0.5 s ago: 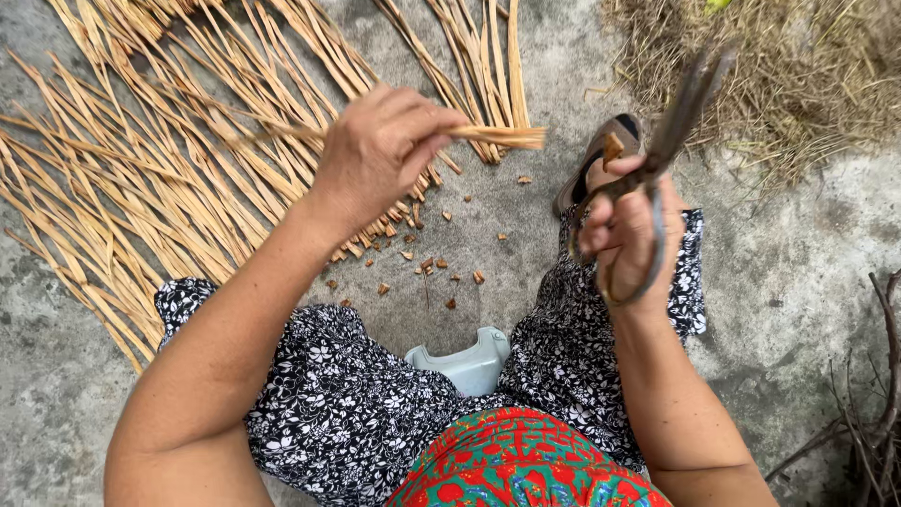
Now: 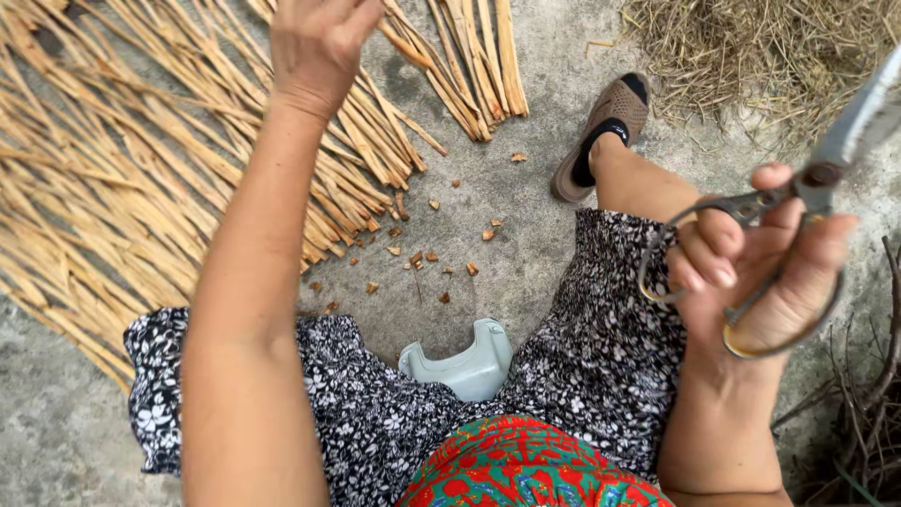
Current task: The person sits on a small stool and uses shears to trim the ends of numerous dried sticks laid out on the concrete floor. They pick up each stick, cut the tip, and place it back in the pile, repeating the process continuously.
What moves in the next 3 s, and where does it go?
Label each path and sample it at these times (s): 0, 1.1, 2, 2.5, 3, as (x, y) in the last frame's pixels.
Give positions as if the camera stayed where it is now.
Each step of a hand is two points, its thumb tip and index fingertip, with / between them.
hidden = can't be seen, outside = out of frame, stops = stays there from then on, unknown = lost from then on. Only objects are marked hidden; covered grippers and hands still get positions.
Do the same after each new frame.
metal shears: (814, 183) (844, 231) (821, 205) (675, 177) (540, 254)
dried stick: hidden (449, 50) (448, 39) outside (384, 94)
right hand: (853, 240)/(766, 214) (898, 239)/(839, 231) (884, 240)/(780, 225) (694, 201)/(633, 177) (493, 264)/(506, 200)

